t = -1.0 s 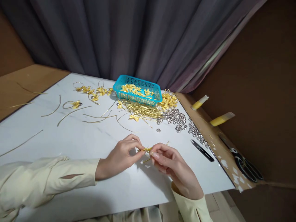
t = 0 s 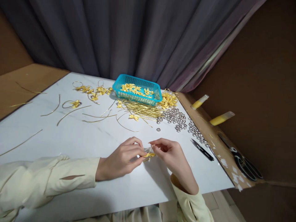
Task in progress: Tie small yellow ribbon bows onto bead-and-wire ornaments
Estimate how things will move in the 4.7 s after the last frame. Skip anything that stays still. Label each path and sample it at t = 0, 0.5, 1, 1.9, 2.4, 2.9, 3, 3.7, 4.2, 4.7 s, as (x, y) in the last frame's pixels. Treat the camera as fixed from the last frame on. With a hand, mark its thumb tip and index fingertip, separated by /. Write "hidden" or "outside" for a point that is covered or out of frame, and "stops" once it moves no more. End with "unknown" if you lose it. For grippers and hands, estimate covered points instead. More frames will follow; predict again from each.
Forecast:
yellow ribbon bow ornament with bead and wire loop: (149, 155) (148, 151) (149, 156) (146, 146) (147, 147) (148, 146) (148, 146) (148, 147) (149, 146) (151, 143)
left hand: (145, 156)/(149, 158) (144, 152)/(145, 154) (144, 157)/(148, 158) (143, 146)/(143, 150) (145, 147)/(143, 150) (146, 147)/(146, 150) (147, 146)/(148, 150) (146, 143)/(147, 149) (151, 146)/(147, 148) (151, 141)/(148, 144)
right hand: (153, 146)/(149, 146) (157, 156)/(151, 160) (154, 147)/(149, 150) (146, 156)/(147, 156) (145, 153)/(146, 161) (146, 148)/(150, 164) (147, 148)/(151, 164) (147, 149)/(149, 162) (149, 149)/(147, 162) (158, 148)/(157, 149)

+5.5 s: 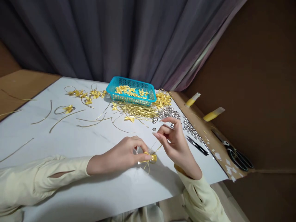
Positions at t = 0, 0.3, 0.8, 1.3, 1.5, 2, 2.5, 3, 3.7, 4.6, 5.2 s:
yellow ribbon bow ornament with bead and wire loop: (150, 158) (150, 160) (147, 171) (145, 175) (142, 166) (134, 151) (132, 153) (131, 154) (130, 151) (131, 146) (133, 146)
black thread snips: (197, 146) (197, 146) (197, 146) (197, 146) (197, 146) (197, 146) (197, 146) (197, 146) (197, 146) (197, 146) (190, 147)
left hand: (151, 156)/(149, 160) (153, 158)/(148, 162) (149, 168)/(144, 169) (145, 172)/(143, 173) (141, 165)/(139, 168) (135, 151)/(131, 152) (133, 151)/(131, 151) (132, 153)/(130, 151) (135, 143)/(136, 148) (135, 139)/(134, 142) (134, 138)/(134, 141)
right hand: (156, 133)/(161, 124) (163, 128)/(170, 119) (166, 126)/(173, 122) (154, 180)/(142, 150) (154, 186)/(138, 150) (142, 151)/(141, 155) (149, 145)/(142, 146) (147, 144)/(141, 146) (142, 135)/(137, 139) unknown

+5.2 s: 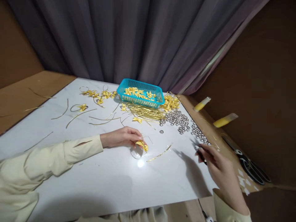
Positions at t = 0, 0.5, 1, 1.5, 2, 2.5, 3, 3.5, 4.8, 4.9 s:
yellow ribbon bow ornament with bead and wire loop: (141, 147) (142, 145) (140, 145) (139, 146) (140, 144) (143, 146) (142, 152) (150, 150) (148, 156) (149, 154)
black thread snips: (200, 152) (156, 153) (151, 151) (148, 149) (151, 148) (182, 147) (182, 153) stops
left hand: (142, 139)/(142, 142) (143, 141)/(145, 145) (143, 141)/(145, 145) (143, 141)/(145, 145) (143, 139)/(145, 142) (144, 138)/(145, 137) (143, 144)/(145, 143) (144, 152)/(150, 140) (151, 154)/(152, 161) (150, 153)/(151, 158)
right hand: (199, 150)/(195, 148) (153, 150)/(152, 152) (149, 150)/(148, 149) (147, 148)/(145, 151) (151, 148)/(149, 152) (180, 147)/(182, 151) (147, 150)/(145, 145) (156, 149)/(155, 138) (157, 148)/(154, 147) (157, 148)/(154, 147)

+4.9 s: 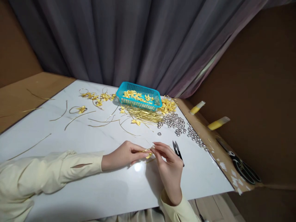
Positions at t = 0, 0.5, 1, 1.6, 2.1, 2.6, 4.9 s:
yellow ribbon bow ornament with bead and wire loop: (148, 155) (147, 157) (147, 156) (147, 158) (146, 146) (148, 150) hidden
left hand: (149, 154)/(150, 160) (150, 164)/(148, 165) (146, 159)/(150, 158) (148, 157)/(152, 148) (145, 142)/(151, 137) (147, 152)/(148, 143) unknown
right hand: (156, 149)/(153, 149) (158, 150)/(152, 150) (159, 149)/(160, 148) (160, 150)/(155, 145) (151, 151)/(151, 149) (153, 150)/(153, 145) (143, 140)/(144, 139)

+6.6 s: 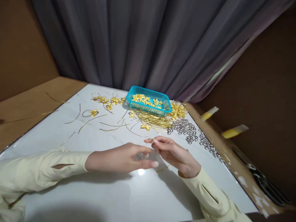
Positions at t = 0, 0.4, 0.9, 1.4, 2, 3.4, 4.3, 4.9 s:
left hand: (155, 163)/(154, 159) (156, 144)/(155, 156) (155, 157)/(160, 155) (155, 143)/(151, 153) (154, 147)/(155, 153) (149, 150)/(148, 154) (151, 140)/(150, 146) (148, 142)/(150, 146)
right hand: (154, 142)/(152, 144) (149, 142)/(148, 143) (156, 135)/(154, 137) (154, 136)/(153, 139) (157, 146)/(153, 132) (150, 144)/(156, 154) (153, 143)/(153, 148) (153, 144)/(146, 147)

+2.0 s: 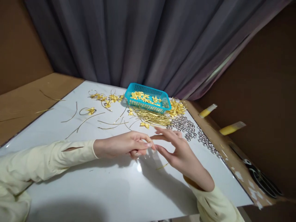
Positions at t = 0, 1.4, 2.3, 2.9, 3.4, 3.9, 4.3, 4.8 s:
short thin gold wire piece: (151, 144) (150, 144) (151, 141) (149, 139) (150, 138) (149, 137) stops
left hand: (154, 145)/(155, 151) (149, 147)/(148, 152) (151, 138)/(150, 144) (148, 139)/(150, 143) (149, 139)/(149, 145) (148, 139)/(147, 146) stops
right hand: (158, 144)/(153, 130) (151, 142)/(156, 152) (153, 140)/(153, 145) (153, 142)/(146, 145) (154, 141)/(150, 143) (154, 143)/(148, 143) (154, 141)/(151, 135) (152, 141)/(146, 138)

